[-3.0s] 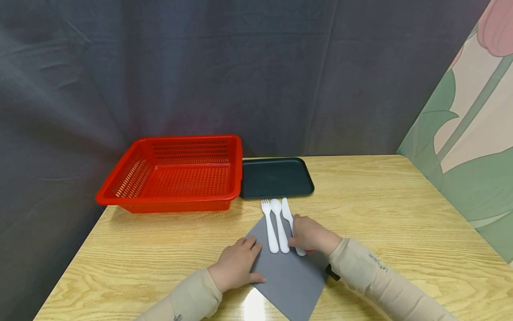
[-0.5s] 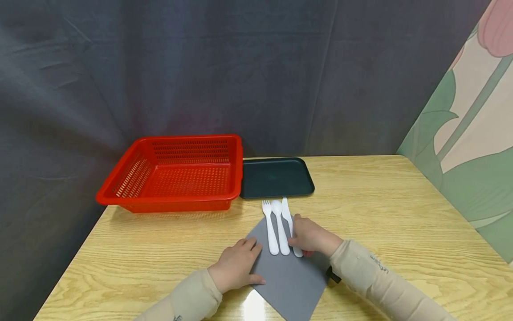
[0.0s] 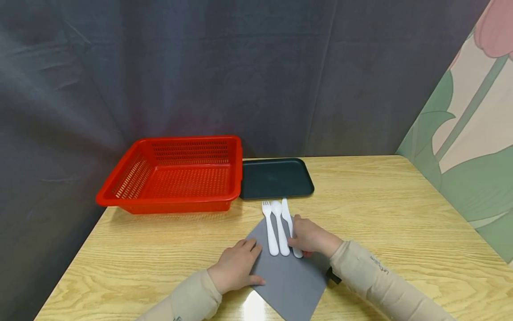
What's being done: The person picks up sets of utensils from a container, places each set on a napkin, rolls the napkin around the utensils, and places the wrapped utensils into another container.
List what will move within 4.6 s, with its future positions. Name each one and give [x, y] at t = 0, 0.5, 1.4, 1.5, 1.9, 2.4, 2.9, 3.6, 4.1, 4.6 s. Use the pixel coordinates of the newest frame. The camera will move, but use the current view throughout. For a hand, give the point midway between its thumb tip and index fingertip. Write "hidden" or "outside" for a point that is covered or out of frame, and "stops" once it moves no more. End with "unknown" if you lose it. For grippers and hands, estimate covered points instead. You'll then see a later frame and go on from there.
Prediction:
right hand: [297, 231] [297, 230] [304, 236] [305, 240] [315, 260] [322, 278] [325, 281] [326, 278] [325, 274] [323, 271]

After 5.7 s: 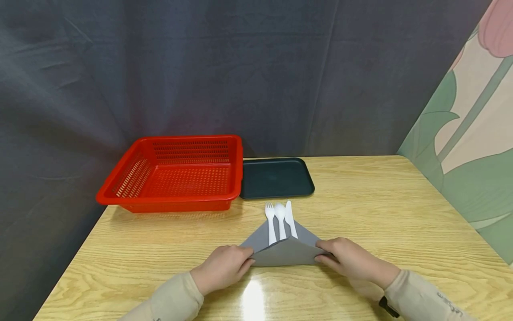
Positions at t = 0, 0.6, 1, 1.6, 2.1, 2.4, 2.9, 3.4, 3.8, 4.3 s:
left hand: [255, 264] [254, 260] [253, 261] [251, 255] stops
right hand: [324, 261] [323, 253] [324, 251] [325, 251] [325, 249] [324, 248] [332, 253] stops

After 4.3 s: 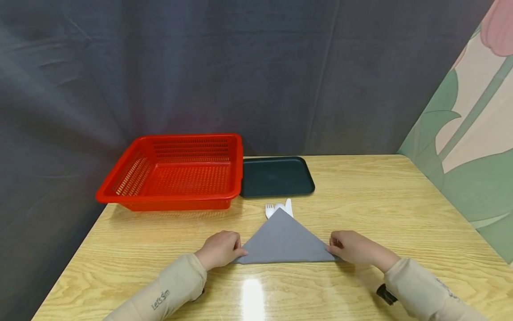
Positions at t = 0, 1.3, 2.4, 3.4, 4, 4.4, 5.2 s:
left hand: [248, 254] [243, 257] [271, 258] [283, 269] [280, 266] [279, 266] [277, 254]
right hand: [336, 252] [339, 253] [321, 250] [304, 250] [305, 248] [306, 247] [306, 241]

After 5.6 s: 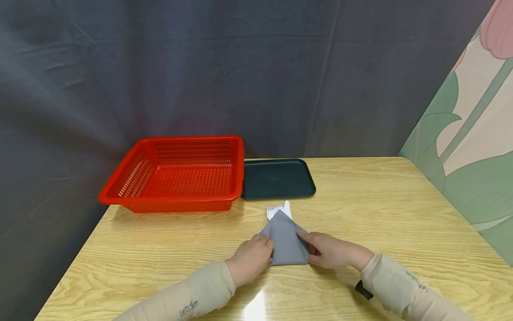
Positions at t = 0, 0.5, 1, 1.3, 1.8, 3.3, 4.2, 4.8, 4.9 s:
left hand: [277, 256] [286, 252] [287, 252] [286, 254] [289, 255] stops

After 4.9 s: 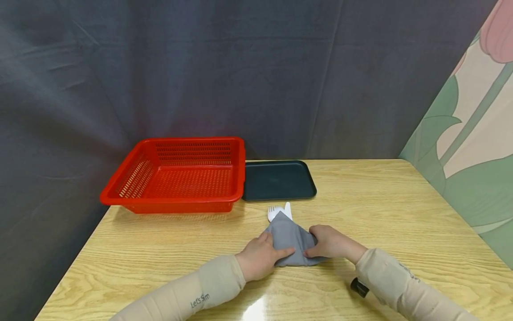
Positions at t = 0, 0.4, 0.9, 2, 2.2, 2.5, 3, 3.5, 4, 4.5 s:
left hand: [290, 258] [290, 258] [290, 257] [290, 258] [287, 259] [283, 260] [278, 256] [278, 267] [278, 261] [279, 255]
right hand: [312, 248] [310, 247] [307, 248] [301, 242] [300, 238] [302, 243] [300, 252] stops

